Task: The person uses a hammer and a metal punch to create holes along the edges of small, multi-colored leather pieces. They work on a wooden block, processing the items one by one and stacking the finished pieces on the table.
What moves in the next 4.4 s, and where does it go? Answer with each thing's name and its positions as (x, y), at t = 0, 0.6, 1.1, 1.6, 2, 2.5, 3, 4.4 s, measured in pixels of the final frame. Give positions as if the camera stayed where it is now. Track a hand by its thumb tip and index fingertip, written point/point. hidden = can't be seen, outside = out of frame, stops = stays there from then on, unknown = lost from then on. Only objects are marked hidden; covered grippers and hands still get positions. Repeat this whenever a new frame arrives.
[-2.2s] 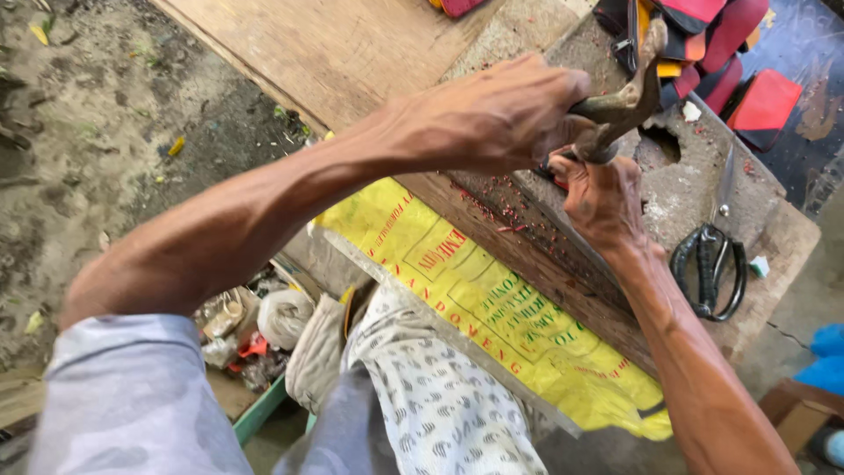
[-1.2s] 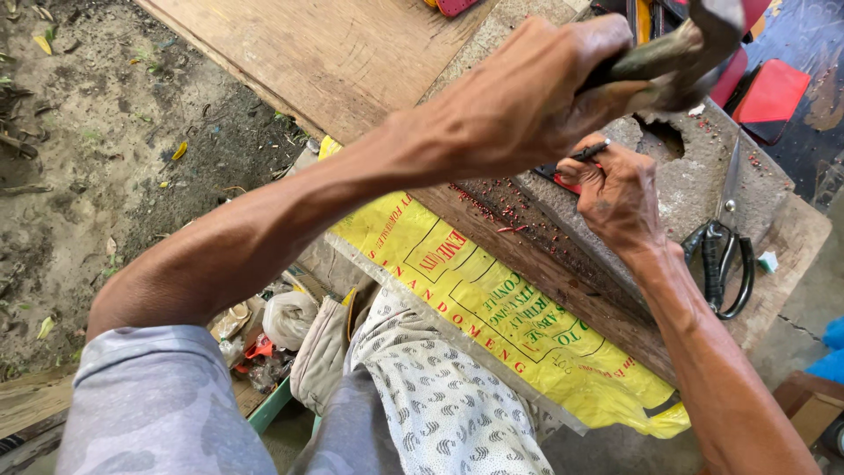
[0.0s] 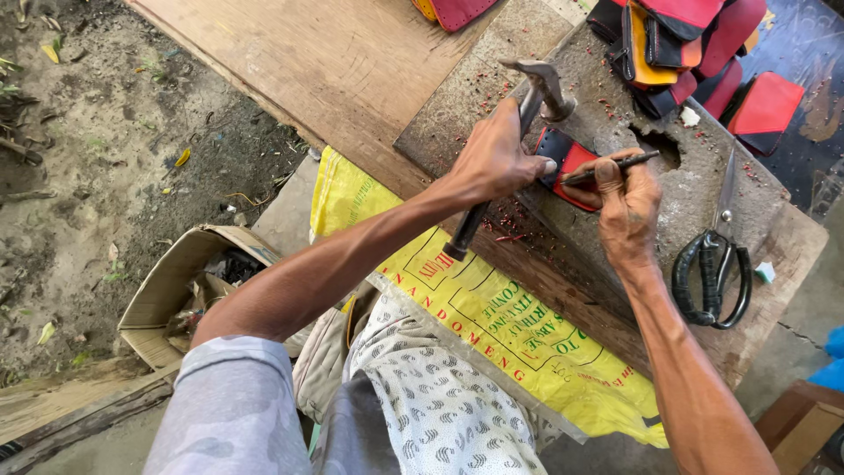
metal claw hammer with dark handle: (526, 115) (525, 89) (528, 98) (529, 73) (596, 53) (575, 112) (564, 90) (628, 34)
thin metal hole punch: (611, 166) (589, 159) (563, 161) (563, 158) (566, 148) (567, 153) (568, 158) hidden
red and black leather piece: (570, 169) (531, 160) (506, 180) stops
left hand: (544, 164)/(520, 125) (508, 137)/(510, 99) (513, 132)/(509, 108) (542, 102)/(538, 83) (582, 95)/(592, 57) (554, 131)/(541, 128) (552, 115)/(529, 99) (619, 98)/(614, 64)
right hand: (608, 160)/(597, 167) (578, 151)/(572, 155) (548, 158)/(548, 164) (546, 155)/(547, 163) (548, 149)/(547, 166) (549, 160)/(551, 170) (550, 153)/(555, 162) (566, 171)/(563, 181)

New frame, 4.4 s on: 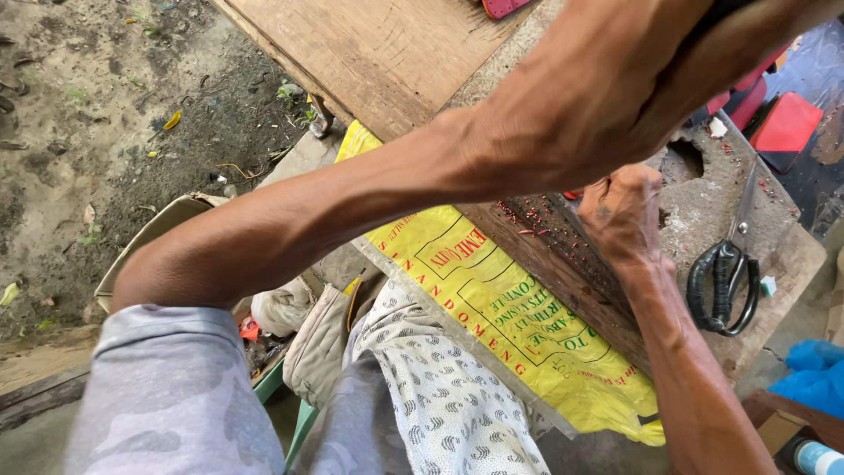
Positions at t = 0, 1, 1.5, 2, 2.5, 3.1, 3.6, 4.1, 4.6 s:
metal claw hammer with dark handle: (719, 13) (567, 113) (655, 85) (653, 126) (640, 111) (657, 142) (631, 130) (553, 97) (557, 99)
thin metal hole punch: hidden (610, 171) (600, 170) (604, 171) (609, 172) (602, 179) (597, 185) (653, 165) (609, 156)
red and black leather piece: (574, 194) (574, 194) (574, 194) (574, 194) (574, 194) (574, 194) (574, 194) (595, 155) (590, 156)
left hand: (697, 83)/(693, 46) (565, 132)/(552, 130) (633, 116)/(618, 91) (613, 133)/(600, 131) (606, 136)/(586, 115) (643, 147)/(627, 136) (614, 147)/(580, 149) (540, 131)/(547, 111) (545, 144)/(550, 113)
right hand: (593, 162)/(588, 173) (596, 168)/(596, 176) (581, 166)/(582, 177) (595, 173)/(600, 189) (595, 168)/(596, 172) (596, 174)/(589, 184) (587, 172)/(596, 169) (646, 155)/(636, 169) (599, 144)/(593, 156)

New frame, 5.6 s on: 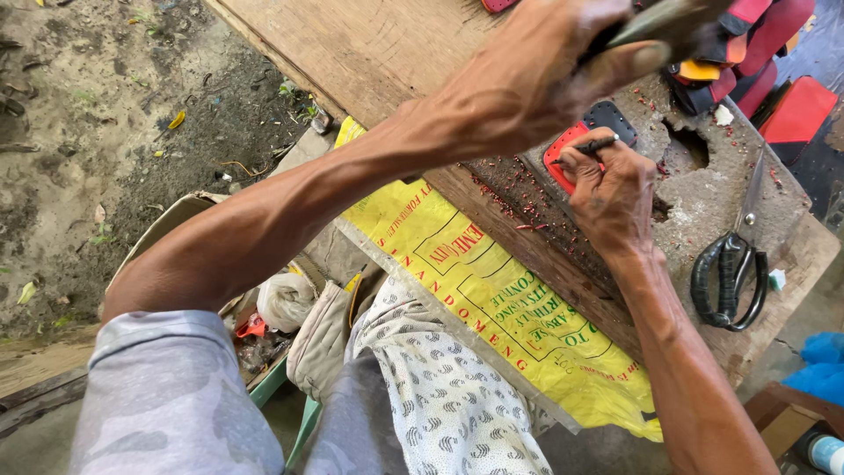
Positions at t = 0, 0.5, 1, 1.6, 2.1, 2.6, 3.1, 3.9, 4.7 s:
metal claw hammer with dark handle: (646, 24) (631, 48) (618, 70) (661, 70) (613, 114) (617, 98) (718, 6) hidden (623, 100)
thin metal hole punch: (588, 148) (595, 147) (601, 147) (597, 147) (597, 153) (597, 158) (604, 155) stops
left hand: (656, 64)/(653, 42) (710, 73)/(733, 14) (613, 99)/(571, 87) (645, 102)/(610, 89) (592, 141)/(575, 122) (606, 131)/(573, 105) (734, 53)/(759, 7) (660, 48)/outside (620, 130)/(580, 120)
right hand: (571, 147)/(573, 156) (584, 148)/(586, 154) (585, 141)/(587, 150) (572, 148)/(578, 157) (577, 158)/(581, 152) (591, 151)/(588, 158) (584, 153)/(583, 162) (583, 150)/(583, 165) (595, 154)/(596, 150)

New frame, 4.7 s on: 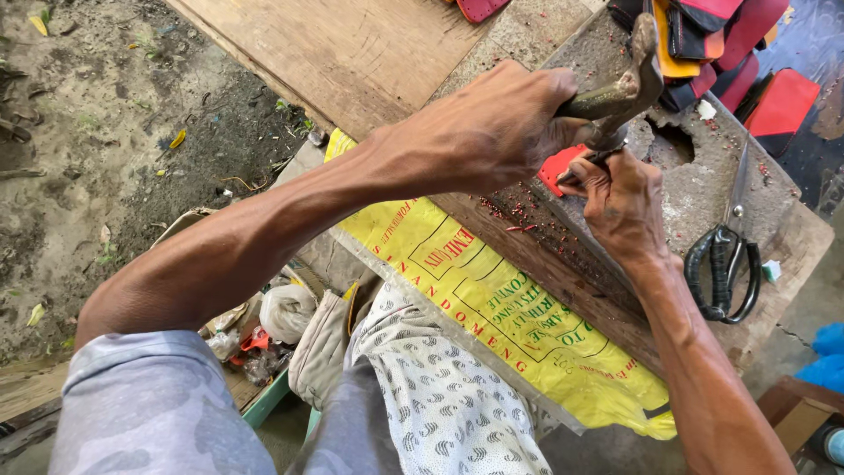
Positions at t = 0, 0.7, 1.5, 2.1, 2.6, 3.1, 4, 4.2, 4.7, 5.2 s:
metal claw hammer with dark handle: (593, 103) (663, 85) (523, 133) (522, 135) (554, 129) (693, 34) (538, 91) (513, 126) (521, 118) (521, 118)
thin metal hole punch: (589, 160) (595, 163) (602, 164) (602, 167) (597, 168) (602, 164) (655, 150) (724, 185) (712, 194) (699, 205)
red and black leather piece: (567, 164) (567, 164) (567, 164) (567, 164) (567, 164) (586, 155) (607, 145) (668, 152) (670, 173) (620, 171)
left hand: (592, 132)/(555, 124) (645, 117)/(623, 98) (502, 142)/(487, 142) (500, 150)/(491, 136) (552, 147)/(519, 152) (654, 98)/(648, 69) (540, 111)/(521, 103) (514, 125)/(523, 110) (641, 187)/(636, 164) (602, 185)/(600, 159)
right hand: (578, 155)/(580, 151) (581, 170)/(579, 175) (592, 163)/(587, 169) (595, 167)/(589, 174) (578, 170)/(581, 177) (582, 165)/(575, 169) (644, 152)/(634, 168) (747, 163)/(731, 149) (686, 205)/(691, 179) (705, 207)/(679, 188)

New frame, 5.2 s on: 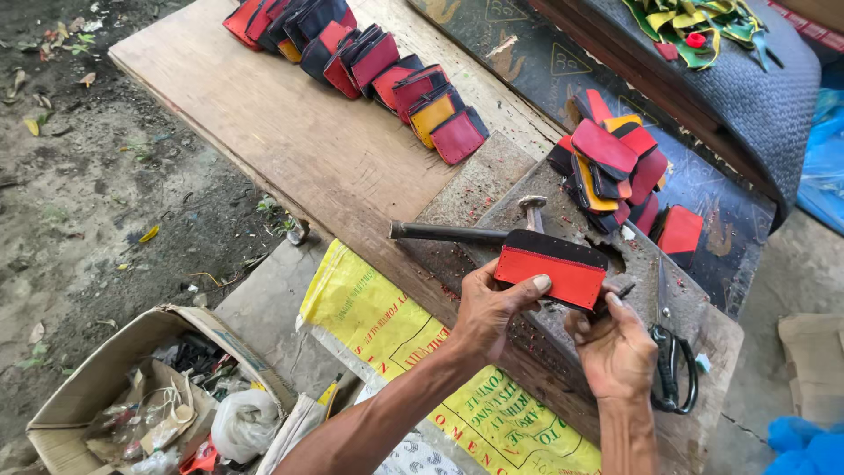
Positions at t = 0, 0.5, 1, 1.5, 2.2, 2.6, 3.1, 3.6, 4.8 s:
thin metal hole punch: (613, 298) (594, 331) (581, 321) (585, 311) (569, 305) (562, 304) (625, 261) (634, 280) (638, 294)
red and black leather piece: (550, 270) (538, 307) (529, 307) (474, 183) (431, 126) stops
crimson, red and black leather piece: (604, 148) (604, 148) (604, 148) (604, 148) (604, 148) (725, 93) (653, 201) (621, 248) (614, 292)
left hand: (541, 282)/(538, 264) (535, 282)/(532, 268) (522, 304)/(528, 272) (465, 182)/(465, 148) (573, 131)/(563, 89) (604, 141)/(601, 119) (551, 214)/(542, 203) (555, 241)/(560, 236) (583, 280)/(588, 262)
right hand: (618, 300)/(598, 286) (576, 333)/(571, 316) (550, 321)/(556, 313) (563, 294)/(566, 290) (558, 289)/(557, 287) (555, 289)/(546, 289) (598, 245)/(596, 249) (613, 267)/(615, 273) (593, 287)/(610, 271)

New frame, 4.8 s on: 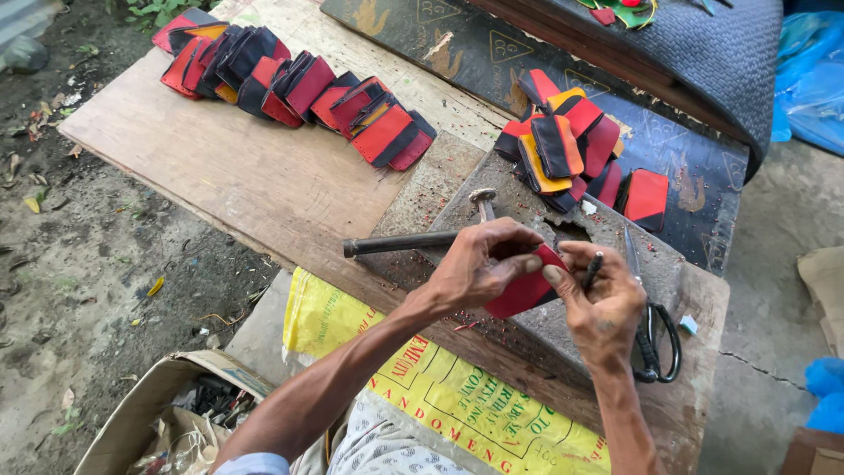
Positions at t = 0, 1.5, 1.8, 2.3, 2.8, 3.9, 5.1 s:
metal claw hammer with dark handle: (430, 240) (421, 227) (427, 201) (464, 219) (470, 222) (465, 212) (408, 213)
thin metal hole punch: (592, 270) (581, 260) (569, 277) (567, 249) (611, 206) (554, 257) (496, 264)
crimson, red and black leather piece: (525, 284) (524, 296) (542, 240) (503, 252) (504, 260) (498, 255) (491, 254)
left hand: (537, 265)/(541, 245) (438, 228)/(434, 214) (455, 221)/(427, 216) (482, 267)/(460, 237) (483, 272)/(462, 242) (476, 258)/(460, 233) (419, 236)/(401, 230)
right hand: (548, 270)/(563, 251) (564, 269)/(560, 262) (542, 260)/(558, 262) (550, 253)/(550, 245) (610, 198)/(616, 199) (546, 256)/(549, 252) (482, 260)/(485, 262)

